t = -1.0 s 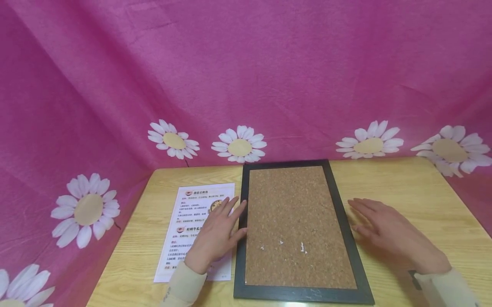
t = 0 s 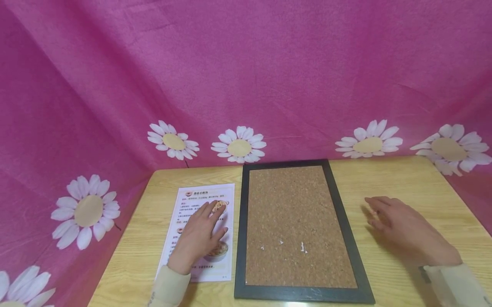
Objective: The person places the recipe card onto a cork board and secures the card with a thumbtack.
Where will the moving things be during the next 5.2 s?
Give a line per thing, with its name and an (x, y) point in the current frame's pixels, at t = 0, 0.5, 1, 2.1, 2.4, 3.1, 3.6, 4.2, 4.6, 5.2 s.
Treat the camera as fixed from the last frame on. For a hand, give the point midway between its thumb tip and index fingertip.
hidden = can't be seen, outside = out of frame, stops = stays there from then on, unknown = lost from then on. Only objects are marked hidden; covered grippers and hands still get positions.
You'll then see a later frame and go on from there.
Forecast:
laminated recipe card: (195, 231) (195, 231) (195, 231) (198, 232) (200, 234) (198, 230) (203, 230) (201, 224) (195, 215) (202, 209)
left hand: (229, 214) (218, 212) (202, 212) (191, 227) (190, 227) (184, 227) (183, 225) (179, 222) (175, 216) (181, 209)
right hand: (362, 206) (366, 203) (370, 206) (373, 210) stops

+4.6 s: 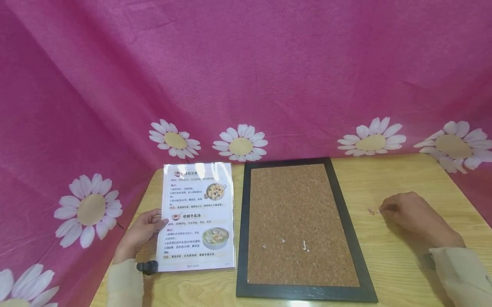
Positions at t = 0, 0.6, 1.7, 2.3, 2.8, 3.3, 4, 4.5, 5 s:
laminated recipe card: (197, 214) (203, 208) (219, 210) (223, 211) (231, 213) (244, 213) (261, 216) (275, 217) (286, 213)
left hand: (177, 215) (182, 208) (197, 208) (200, 208) (207, 209) (220, 208) (235, 209) (248, 210) (260, 208)
right hand: (378, 210) (378, 210) (378, 212) (380, 212) (378, 211) (378, 209) (373, 208) (371, 207) (365, 197)

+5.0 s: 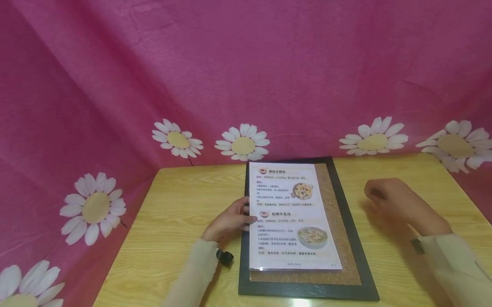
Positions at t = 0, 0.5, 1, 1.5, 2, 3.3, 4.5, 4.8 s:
laminated recipe card: (288, 212) (293, 218) stops
left hand: (262, 207) (266, 212) (266, 211) (264, 212) (264, 212) (252, 207) stops
right hand: (367, 196) (354, 187) (336, 181) (323, 177) (313, 170) (315, 161) (318, 166) (317, 168)

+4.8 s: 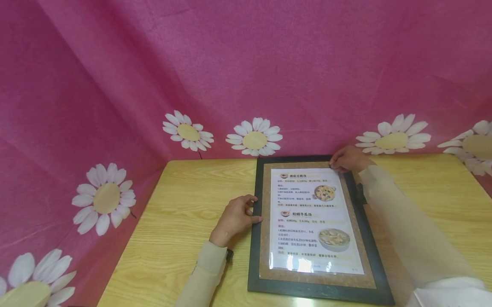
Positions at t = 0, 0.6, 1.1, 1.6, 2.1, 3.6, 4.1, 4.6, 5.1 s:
right hand: (331, 166) (332, 166) (336, 166) (333, 165) (345, 161) (399, 204) (394, 211) stops

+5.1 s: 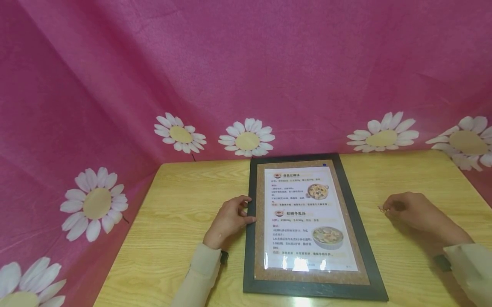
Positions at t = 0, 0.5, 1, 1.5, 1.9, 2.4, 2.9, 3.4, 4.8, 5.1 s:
pale pink thumbtack: (385, 210) (384, 210) (387, 210) (386, 205) (380, 197) (368, 187) (349, 178) (329, 168) (287, 164) (281, 165)
right hand: (382, 209) (381, 211) (384, 210) (381, 206) (378, 197) (367, 186) (347, 178) (328, 169) (288, 164) (284, 164)

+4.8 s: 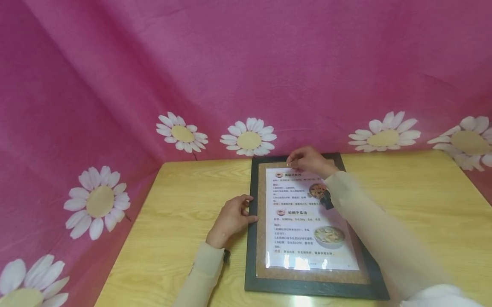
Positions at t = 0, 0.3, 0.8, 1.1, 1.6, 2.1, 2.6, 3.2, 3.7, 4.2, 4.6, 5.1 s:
pale pink thumbtack: (288, 164) (283, 165) (273, 165) (272, 165) (273, 166) (273, 167) hidden hidden (272, 165) stops
right hand: (289, 164) (285, 164) (277, 166) (275, 166) (277, 166) (276, 166) (277, 166) (279, 165) (277, 165) (291, 156) (305, 159) (323, 164)

